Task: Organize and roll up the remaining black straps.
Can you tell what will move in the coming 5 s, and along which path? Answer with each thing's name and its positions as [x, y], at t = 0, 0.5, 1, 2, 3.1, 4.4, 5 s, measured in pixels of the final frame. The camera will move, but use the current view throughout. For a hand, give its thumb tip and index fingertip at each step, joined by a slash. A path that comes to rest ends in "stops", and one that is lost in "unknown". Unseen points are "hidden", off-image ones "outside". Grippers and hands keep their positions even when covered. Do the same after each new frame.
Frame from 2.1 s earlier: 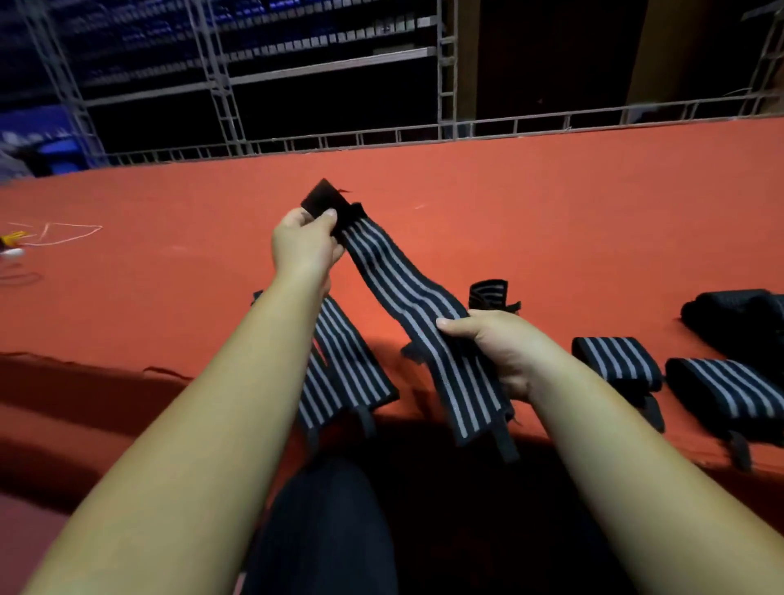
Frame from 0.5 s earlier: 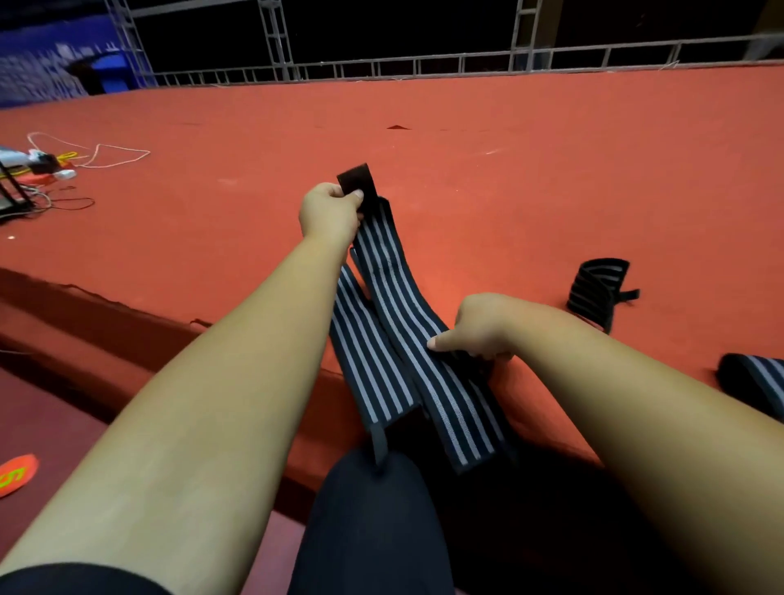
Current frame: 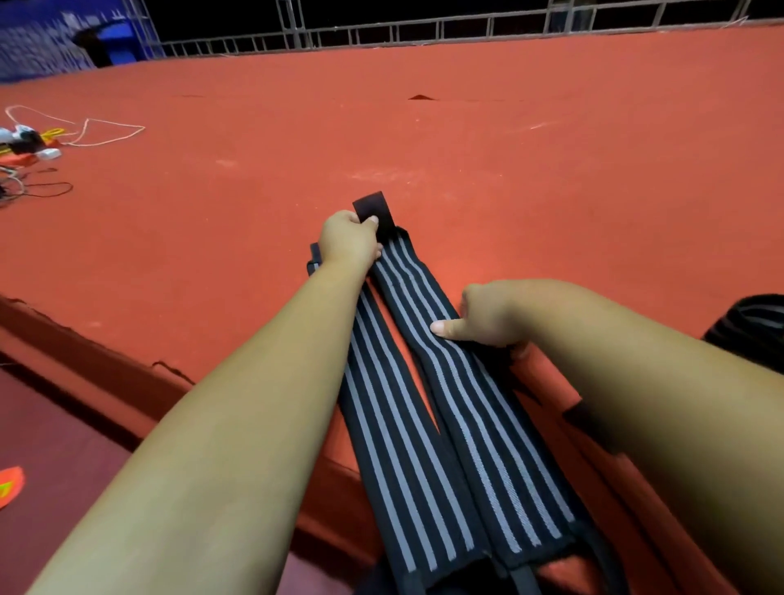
black strap with grey stripes: [456, 368] [454, 366] [458, 365] hidden outside outside outside
black strap with grey stripes: hidden hidden [451, 369] hidden outside outside outside
left hand: [367, 221]/[358, 229] [383, 244]/[373, 241] [408, 221]/[399, 215] unknown

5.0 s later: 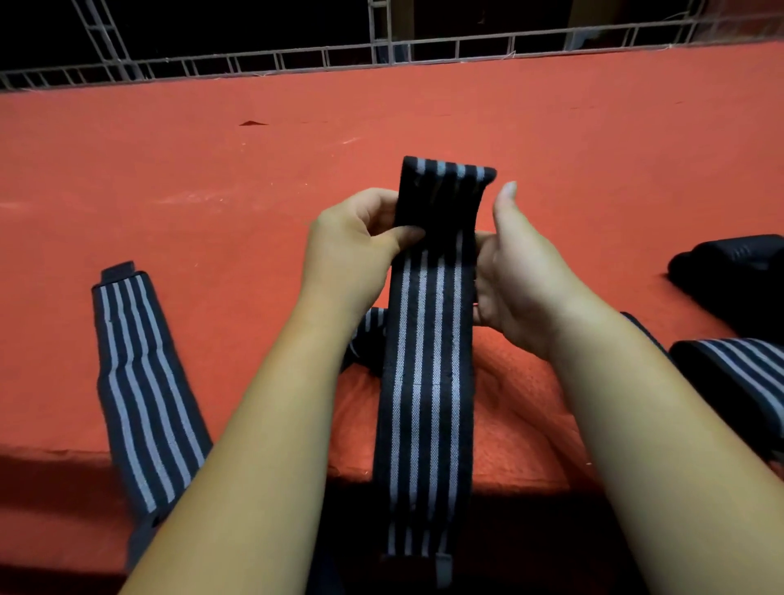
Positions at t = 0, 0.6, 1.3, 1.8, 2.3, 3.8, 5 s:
black strap with grey stripes: [431, 343] [435, 353] [453, 338] [469, 323] [481, 334] [512, 248] [582, 253]
black strap with grey stripes: [431, 343] [435, 353] [453, 338] [469, 323] [481, 334] [512, 248] [582, 253]
left hand: [413, 241]/[417, 211] [392, 252]/[420, 235] [435, 234]/[441, 221] [446, 252]/[437, 221] [445, 267]/[460, 230] [472, 269]/[479, 219] [545, 276]/[541, 254]
right hand: [503, 187]/[415, 251] [444, 238]/[435, 231] [474, 218]/[471, 191] [474, 208]/[454, 239] [510, 198]/[453, 248] [548, 188]/[492, 254] [584, 278]/[571, 281]

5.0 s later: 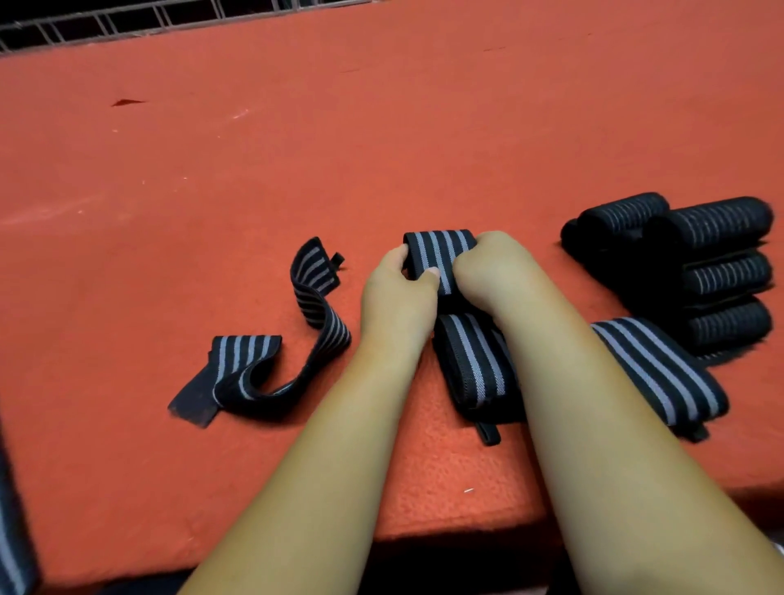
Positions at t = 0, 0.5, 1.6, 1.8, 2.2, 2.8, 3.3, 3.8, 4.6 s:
black strap with grey stripes: [439, 260] [441, 263] [394, 384] stops
black strap with grey stripes: [300, 356] [300, 356] [269, 355] [226, 325] [160, 278] [158, 291] [120, 340] [168, 353] [91, 381]
black strap with grey stripes: [439, 260] [441, 263] [394, 384] stops
left hand: [431, 270]/[426, 245] [428, 268]/[428, 265] [249, 348]/[189, 284] [179, 295]/[140, 256] outside [51, 327]/[40, 328] [88, 129]/[52, 133] unknown
right hand: [471, 266]/[463, 268] [460, 259]/[468, 254] [277, 410]/[261, 397] [226, 361]/[240, 345] [302, 259]/[268, 240] [147, 98]/[131, 161] outside/[107, 195] outside outside/[18, 391]

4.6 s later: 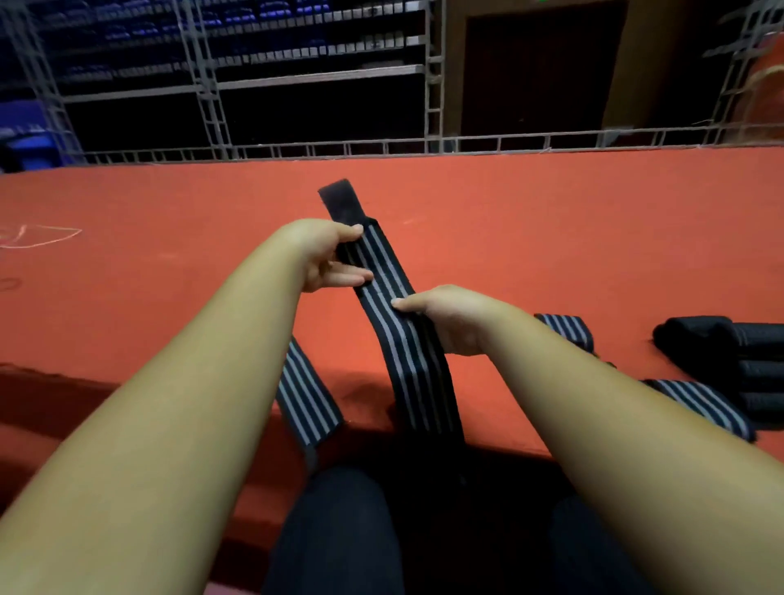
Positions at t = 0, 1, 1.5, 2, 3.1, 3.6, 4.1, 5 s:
black strap with grey stripes: [402, 329] [296, 366] [311, 385] [308, 385] [319, 274] [425, 269] [459, 291] [471, 291]
black strap with grey stripes: [306, 395] [306, 395] [306, 395] [306, 395] [289, 247] [413, 232] [473, 268] [493, 274]
left hand: [365, 236]/[359, 248] [270, 284]/[271, 289] [257, 307]/[251, 312] [254, 310]/[246, 313] [292, 130]/[306, 146] [372, 81]/[392, 84] [420, 128]/[448, 104] [482, 172]/[488, 151]
right hand: [392, 308]/[390, 321] [309, 361]/[328, 372] [273, 347]/[310, 344] [272, 345]/[298, 342] [330, 156]/[321, 173] [429, 90]/[407, 85] [509, 117]/[470, 97] [500, 139]/[511, 101]

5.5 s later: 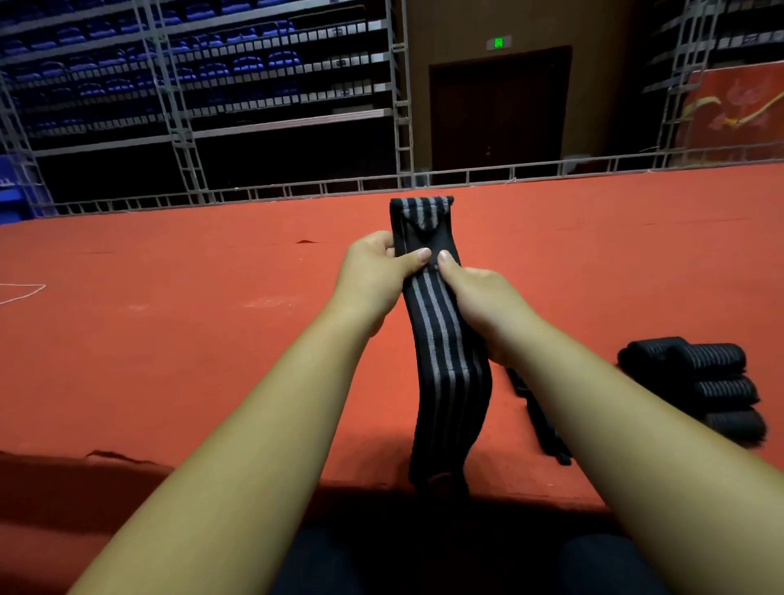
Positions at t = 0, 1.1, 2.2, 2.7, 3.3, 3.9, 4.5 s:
black strap with grey stripes: [446, 343] [441, 435] [446, 427] [447, 406] [448, 399] [435, 371] [448, 367]
black strap with grey stripes: [446, 343] [440, 425] [443, 420] [444, 401] [445, 396] [434, 371] [446, 368]
left hand: [423, 258]/[420, 254] [416, 374]/[425, 357] [433, 379]/[436, 366] [424, 378]/[434, 351] [441, 356]/[431, 352] [431, 377]/[422, 351] [421, 358]/[425, 359]
right hand: [438, 253]/[424, 289] [459, 343]/[432, 362] [449, 347]/[440, 362] [456, 341]/[441, 368] [451, 359]/[438, 361] [455, 338]/[438, 369] [454, 356]/[451, 358]

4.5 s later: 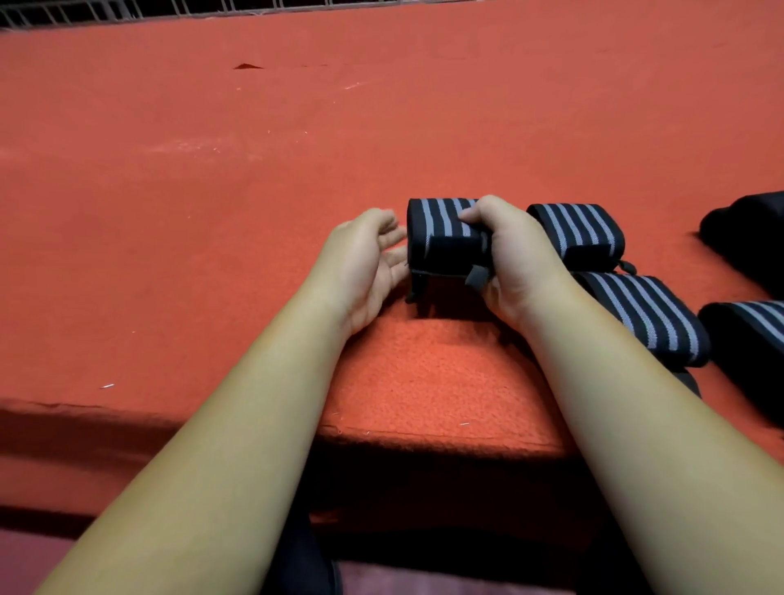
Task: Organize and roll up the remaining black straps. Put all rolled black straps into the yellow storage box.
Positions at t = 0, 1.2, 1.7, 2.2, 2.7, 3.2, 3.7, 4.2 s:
black strap with grey stripes: [578, 236] [578, 236] [578, 236] [570, 226] [597, 159] outside outside hidden
black strap with grey stripes: [446, 236] [425, 208] [432, 216] [494, 245] [511, 192] outside outside hidden
black strap with grey stripes: [446, 236] [425, 208] [432, 216] [494, 245] [511, 192] outside outside hidden
black strap with grey stripes: [578, 236] [578, 236] [578, 236] [570, 226] [597, 159] outside outside hidden
left hand: [399, 221]/[406, 224] [435, 191]/[425, 204] [438, 203]/[429, 215] [503, 230]/[491, 238] [517, 177]/[506, 187] outside/[686, 18] outside unknown
right hand: [457, 215]/[452, 219] [445, 205]/[441, 199] [526, 157]/[519, 171] [559, 225]/[574, 247] [588, 158]/[593, 171] outside outside unknown

